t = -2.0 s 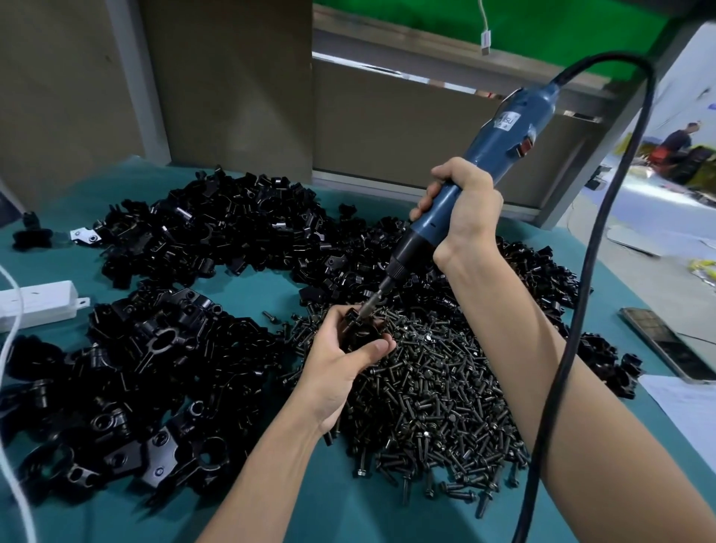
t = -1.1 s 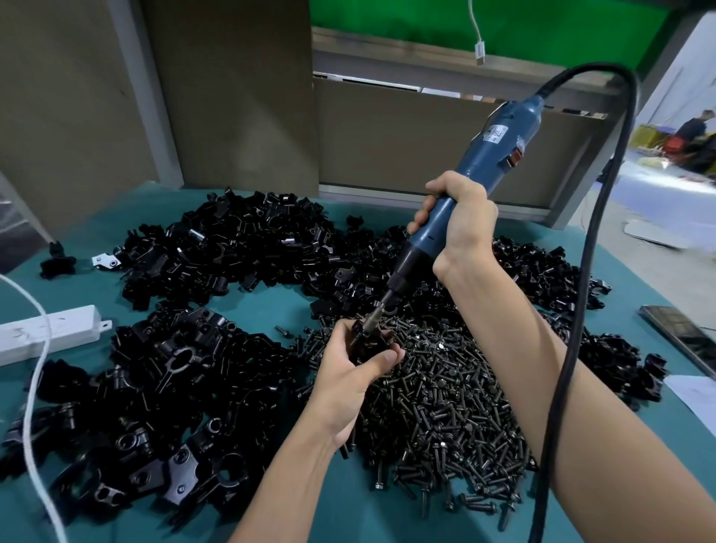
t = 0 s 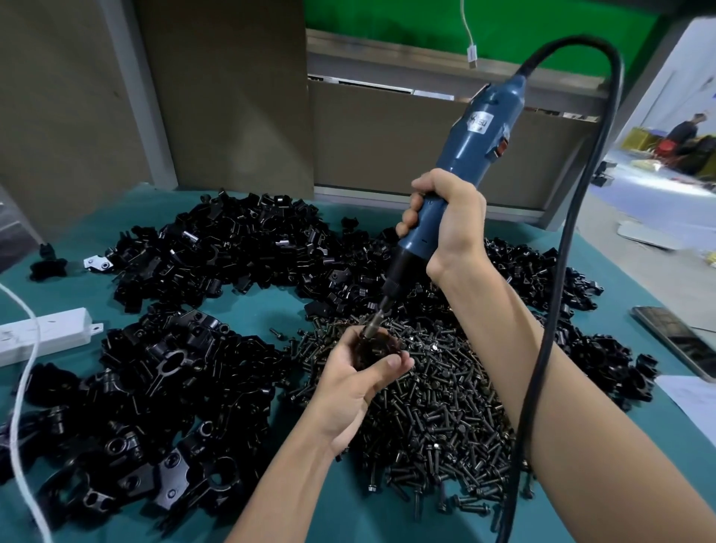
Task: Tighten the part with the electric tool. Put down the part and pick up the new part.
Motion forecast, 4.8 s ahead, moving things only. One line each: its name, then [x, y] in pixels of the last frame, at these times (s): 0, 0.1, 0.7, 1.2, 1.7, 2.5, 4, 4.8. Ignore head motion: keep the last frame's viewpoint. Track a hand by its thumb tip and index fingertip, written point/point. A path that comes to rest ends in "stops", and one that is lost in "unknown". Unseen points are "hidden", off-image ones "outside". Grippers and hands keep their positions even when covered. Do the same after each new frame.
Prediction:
blue electric screwdriver: [453, 185] [454, 177] [488, 174] [490, 176] [485, 180] [476, 182] [506, 202] hidden
assembled black metal clamp: [377, 349] [381, 352] [365, 339] [369, 343] [367, 342] [362, 340] [373, 341] hidden
left hand: [400, 364]/[386, 338] [402, 365]/[392, 337] [388, 354]/[376, 327] [401, 360]/[387, 325] [396, 360]/[384, 328] [392, 354]/[376, 322] [401, 362]/[383, 322] unknown
right hand: [407, 191]/[420, 196] [410, 188]/[416, 181] [448, 189]/[449, 172] [449, 191]/[459, 183] [445, 194]/[454, 188] [436, 195]/[445, 190] [479, 206]/[469, 181] unknown

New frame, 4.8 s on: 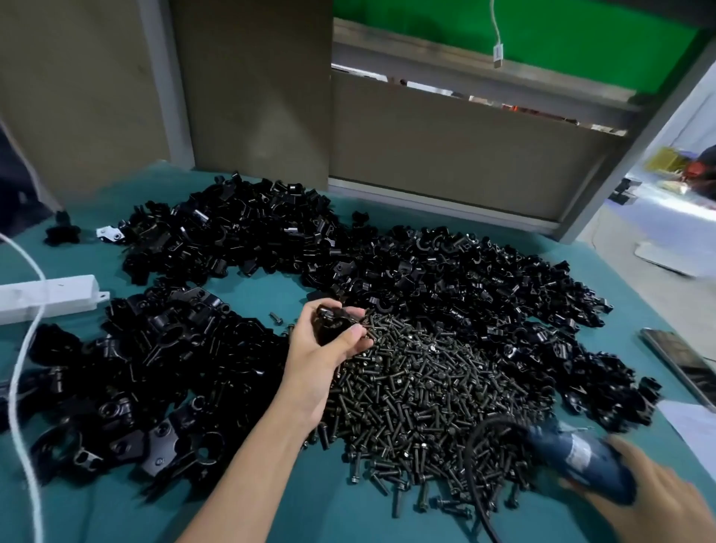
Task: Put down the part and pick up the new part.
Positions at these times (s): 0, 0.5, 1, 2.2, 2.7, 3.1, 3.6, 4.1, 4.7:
black metal clamp bracket: hidden hidden hidden hidden hidden hidden [363, 302] [365, 318] [376, 328]
black curved clamp cap: hidden hidden hidden hidden hidden hidden hidden [478, 293] [455, 288]

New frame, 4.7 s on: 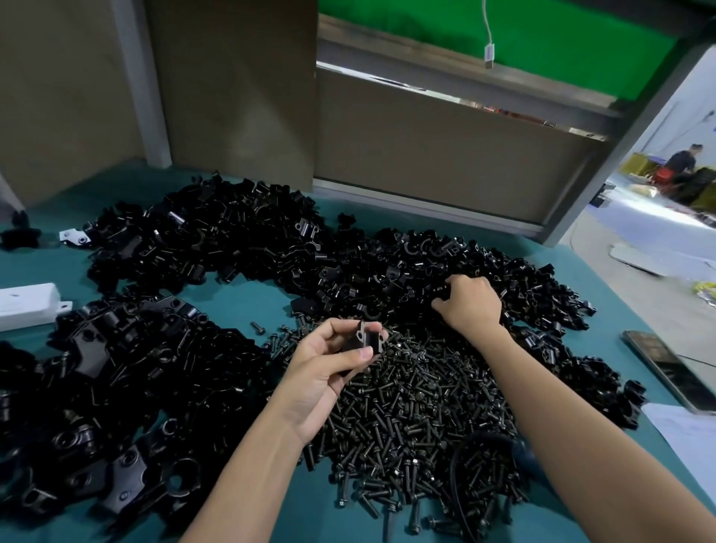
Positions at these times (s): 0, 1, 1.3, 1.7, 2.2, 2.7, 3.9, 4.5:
black metal clamp bracket: [365, 339] [369, 326] [369, 323] [368, 339] [361, 325] [361, 327] [331, 323] [336, 325]
black curved clamp cap: [444, 293] [376, 318] [370, 315] [376, 332] [365, 317] [363, 319] [337, 314] [343, 319]
left hand: [369, 354]/[361, 327] [366, 329]/[379, 313] [372, 333]/[379, 310] [374, 342]/[386, 313] [359, 329]/[361, 308] [357, 329]/[354, 311] [329, 312]/[333, 307] [331, 316]/[336, 310]
right hand: [438, 299]/[453, 291] [388, 315]/[374, 306] [391, 299]/[378, 323] [382, 313]/[380, 299] [370, 333]/[365, 298] [366, 340]/[365, 302] [399, 334]/[383, 323] [378, 327]/[380, 331]

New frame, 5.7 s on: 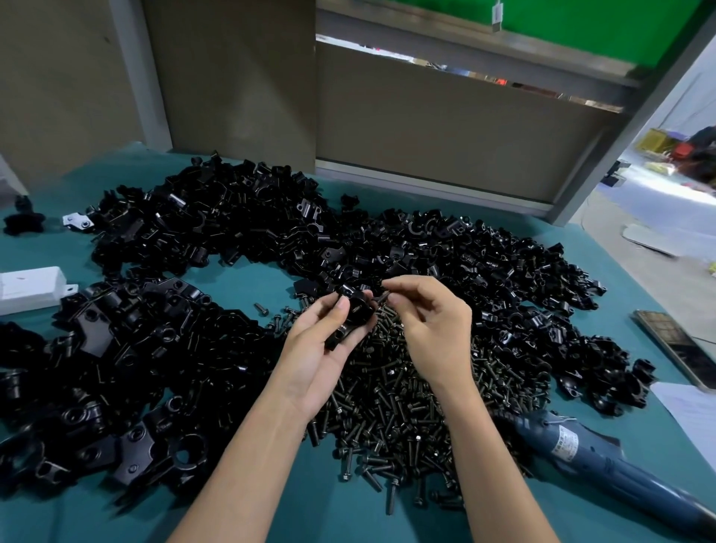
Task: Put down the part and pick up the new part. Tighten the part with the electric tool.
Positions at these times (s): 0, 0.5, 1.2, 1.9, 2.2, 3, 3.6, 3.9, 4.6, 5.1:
blue electric screwdriver: [615, 474] [615, 474] [615, 474] [615, 474] [615, 474] [615, 474] [615, 474] [617, 472] [562, 313] [508, 157]
black metal clamp bracket: [351, 310] [350, 309] [341, 304] [352, 308] [362, 308] [367, 313] [348, 313] [339, 304] [349, 311] [349, 312]
black curved clamp cap: [358, 303] [357, 303] [348, 298] [357, 301] [365, 299] [371, 304] [355, 305] [343, 299] [353, 306] [354, 308]
dark steel bolt: [381, 298] [370, 301] [361, 291] hidden hidden hidden hidden hidden hidden hidden
dark steel bolt: hidden hidden [394, 325] [379, 292] [373, 293] [376, 298] hidden hidden hidden hidden
left hand: [345, 298]/[356, 294] [342, 298]/[353, 292] [332, 294]/[341, 286] [344, 298]/[352, 291] [357, 305]/[362, 294] [366, 313]/[370, 301] [339, 297]/[356, 294] [356, 311]/[349, 291] [378, 324]/[361, 282] [381, 328]/[362, 290]
right hand: [394, 296]/[385, 282] [384, 304]/[371, 288] [391, 319]/[393, 314] [385, 297]/[389, 284] [382, 297]/[383, 289] [391, 299]/[390, 292] [522, 374]/[519, 346] [603, 507]/[607, 431] unknown

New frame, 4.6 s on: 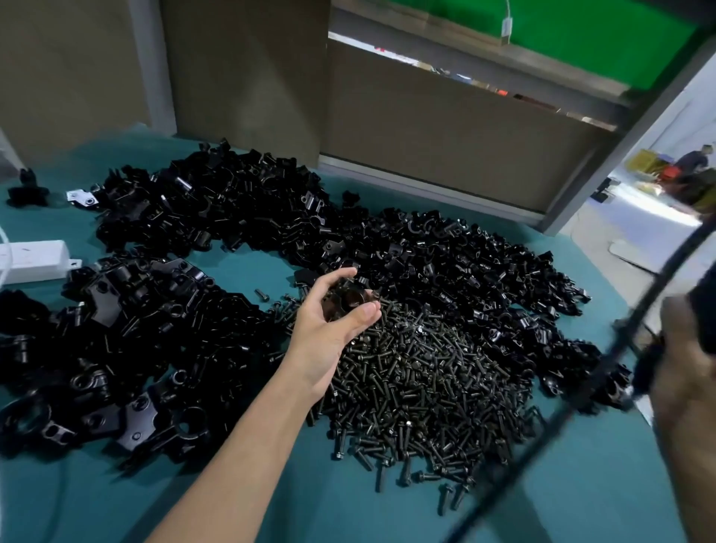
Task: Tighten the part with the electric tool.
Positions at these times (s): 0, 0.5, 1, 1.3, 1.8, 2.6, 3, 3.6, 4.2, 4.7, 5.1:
blue electric screwdriver: [549, 309] [510, 161] [501, 163] [495, 167] [497, 177] [491, 176] [483, 174] [484, 170] [535, 153] [511, 166] [511, 165]
black metal clamp bracket: [349, 300] [350, 301] [357, 306] [358, 309] [360, 316] [358, 314] [354, 313] [357, 313] [353, 305] stops
black curved clamp cap: [354, 296] [354, 297] [361, 302] [363, 305] [365, 312] [362, 310] [359, 309] [362, 309] [359, 300] stops
left hand: [376, 313]/[362, 273] [379, 317]/[363, 281] [393, 326]/[371, 286] [391, 328]/[376, 288] [389, 332]/[373, 294] [388, 330]/[370, 296] stops

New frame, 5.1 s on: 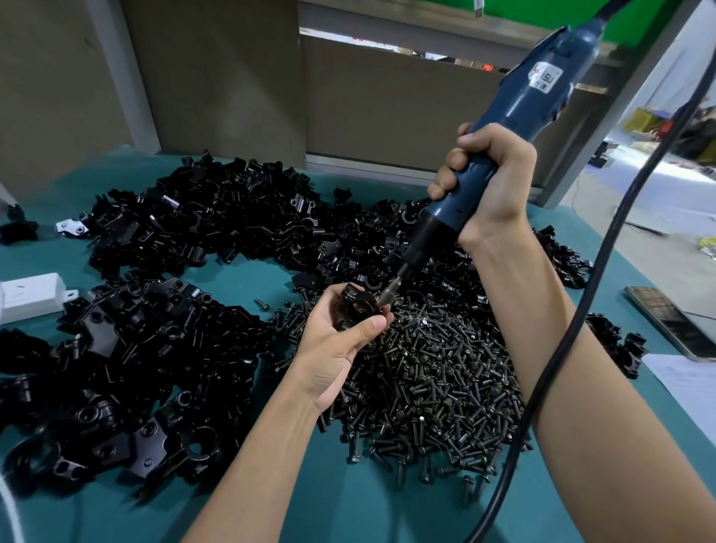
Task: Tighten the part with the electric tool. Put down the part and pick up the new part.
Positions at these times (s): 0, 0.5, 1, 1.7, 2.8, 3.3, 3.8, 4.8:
blue electric screwdriver: [494, 146] [490, 145] [486, 147] [486, 150] [608, 248] hidden hidden [549, 378]
left hand: [385, 327]/[366, 294] [384, 327]/[364, 294] [384, 326]/[362, 292] [383, 324]/[362, 293] [323, 278]/[354, 277] unknown
right hand: [455, 147]/[460, 142] [451, 148]/[456, 144] [448, 150]/[452, 145] [446, 154]/[453, 149] [544, 279]/[579, 262] unknown

